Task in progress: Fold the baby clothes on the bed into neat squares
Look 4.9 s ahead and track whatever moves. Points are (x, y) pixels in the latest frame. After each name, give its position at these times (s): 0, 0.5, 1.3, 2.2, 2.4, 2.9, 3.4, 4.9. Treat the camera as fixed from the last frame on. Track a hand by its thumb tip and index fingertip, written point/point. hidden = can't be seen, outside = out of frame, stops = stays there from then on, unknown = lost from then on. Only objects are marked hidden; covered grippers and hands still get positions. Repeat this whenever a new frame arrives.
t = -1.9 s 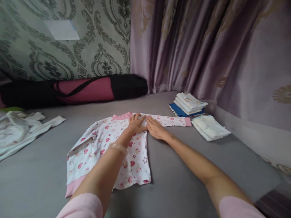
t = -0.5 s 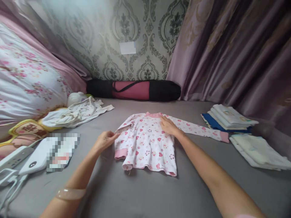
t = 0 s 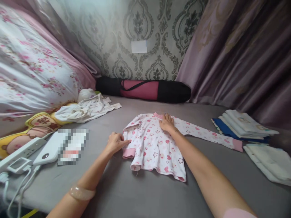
white baby shirt with pink hearts and cuffs: (156, 143) (158, 141) (161, 141) (162, 140) (162, 141) (161, 141) (162, 141) (158, 139)
left hand: (130, 140)/(123, 142) (110, 120)/(116, 113) (109, 119)/(104, 118) (106, 110)/(104, 112) (104, 111)/(102, 112) (107, 109)/(108, 108) (133, 119)/(132, 116) (135, 169)/(132, 161)
right hand: (159, 120)/(162, 115) (143, 118)/(144, 114) (146, 117)/(145, 115) (140, 118)/(143, 113) (140, 118)/(143, 113) (139, 119)/(143, 114) (140, 119)/(143, 113) (186, 178)/(185, 170)

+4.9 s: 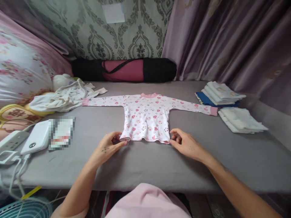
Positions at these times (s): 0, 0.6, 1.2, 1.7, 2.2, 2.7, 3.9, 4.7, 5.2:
left hand: (126, 141)/(123, 136) (125, 128)/(124, 128) (109, 138)/(116, 137) (112, 134)/(114, 135) (115, 128)/(114, 133) (111, 132)/(111, 130) (126, 122)/(126, 124) (172, 109)/(173, 109) (174, 105)/(172, 104)
right hand: (171, 140)/(170, 135) (169, 138)/(169, 138) (177, 138)/(172, 136) (174, 139)/(177, 143) (122, 107)/(123, 104) (121, 103)/(121, 104) (157, 150)/(149, 145) (174, 137)/(171, 134) (174, 141)/(170, 133)

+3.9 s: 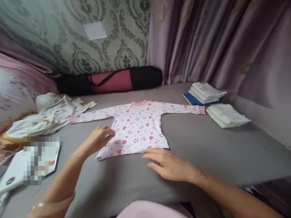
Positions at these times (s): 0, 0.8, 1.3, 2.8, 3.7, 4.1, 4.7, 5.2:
left hand: (117, 135)/(118, 137) (164, 114)/(164, 113) (165, 109)/(163, 108) (180, 173)/(175, 150) (129, 138)/(133, 133) (135, 140)/(134, 130) (115, 148)/(117, 138) (139, 119)/(141, 119)
right hand: (151, 161)/(143, 157) (168, 143)/(165, 140) (168, 146)/(164, 139) (146, 128)/(142, 119) (151, 146)/(144, 149) (141, 137)/(138, 127) (166, 153)/(157, 143) (196, 111)/(192, 113)

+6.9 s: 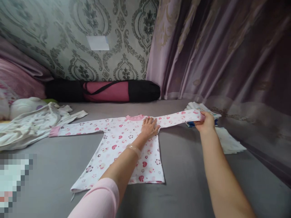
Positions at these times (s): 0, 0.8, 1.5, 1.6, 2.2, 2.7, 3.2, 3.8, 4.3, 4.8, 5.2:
left hand: (159, 126)/(157, 120) (160, 128)/(155, 120) (121, 112)/(128, 117) (126, 114)/(128, 117) (121, 118)/(120, 121) (120, 118)/(117, 113) (129, 124)/(127, 119) (127, 125)/(122, 119) (126, 124)/(123, 119) (117, 118)/(115, 114) (72, 118)/(74, 118)

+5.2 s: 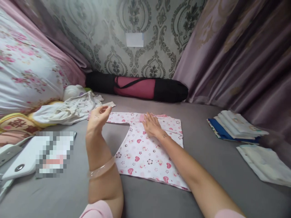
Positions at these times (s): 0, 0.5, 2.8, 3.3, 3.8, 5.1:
left hand: (111, 108)/(110, 108) (93, 113)/(91, 112) (160, 109)/(160, 111) (138, 121)/(141, 113) (137, 123)/(142, 114) (150, 120)/(142, 114)
right hand: (144, 122)/(146, 116) (138, 122)/(141, 115) (178, 114)/(165, 116) (172, 123)/(172, 121) (178, 125)/(178, 125) (163, 127)/(166, 121)

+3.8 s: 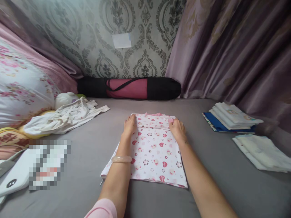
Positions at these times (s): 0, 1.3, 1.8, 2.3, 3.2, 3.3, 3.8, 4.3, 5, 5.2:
left hand: (132, 124)/(136, 115) (144, 120)/(137, 115) (137, 119)/(137, 116) (135, 118)/(135, 114) (131, 128)/(131, 122) (125, 134)/(125, 127) (118, 161)/(117, 148) (115, 158)/(116, 152) (116, 159)/(112, 156) (115, 158)/(110, 166)
right hand: (173, 123)/(174, 122) (158, 126)/(161, 119) (164, 126)/(168, 119) (170, 124)/(175, 118) (155, 126)/(155, 120) (154, 125)/(154, 119) (140, 123)/(139, 118) (129, 122)/(131, 115) (129, 171)/(127, 155) (139, 184)/(134, 165)

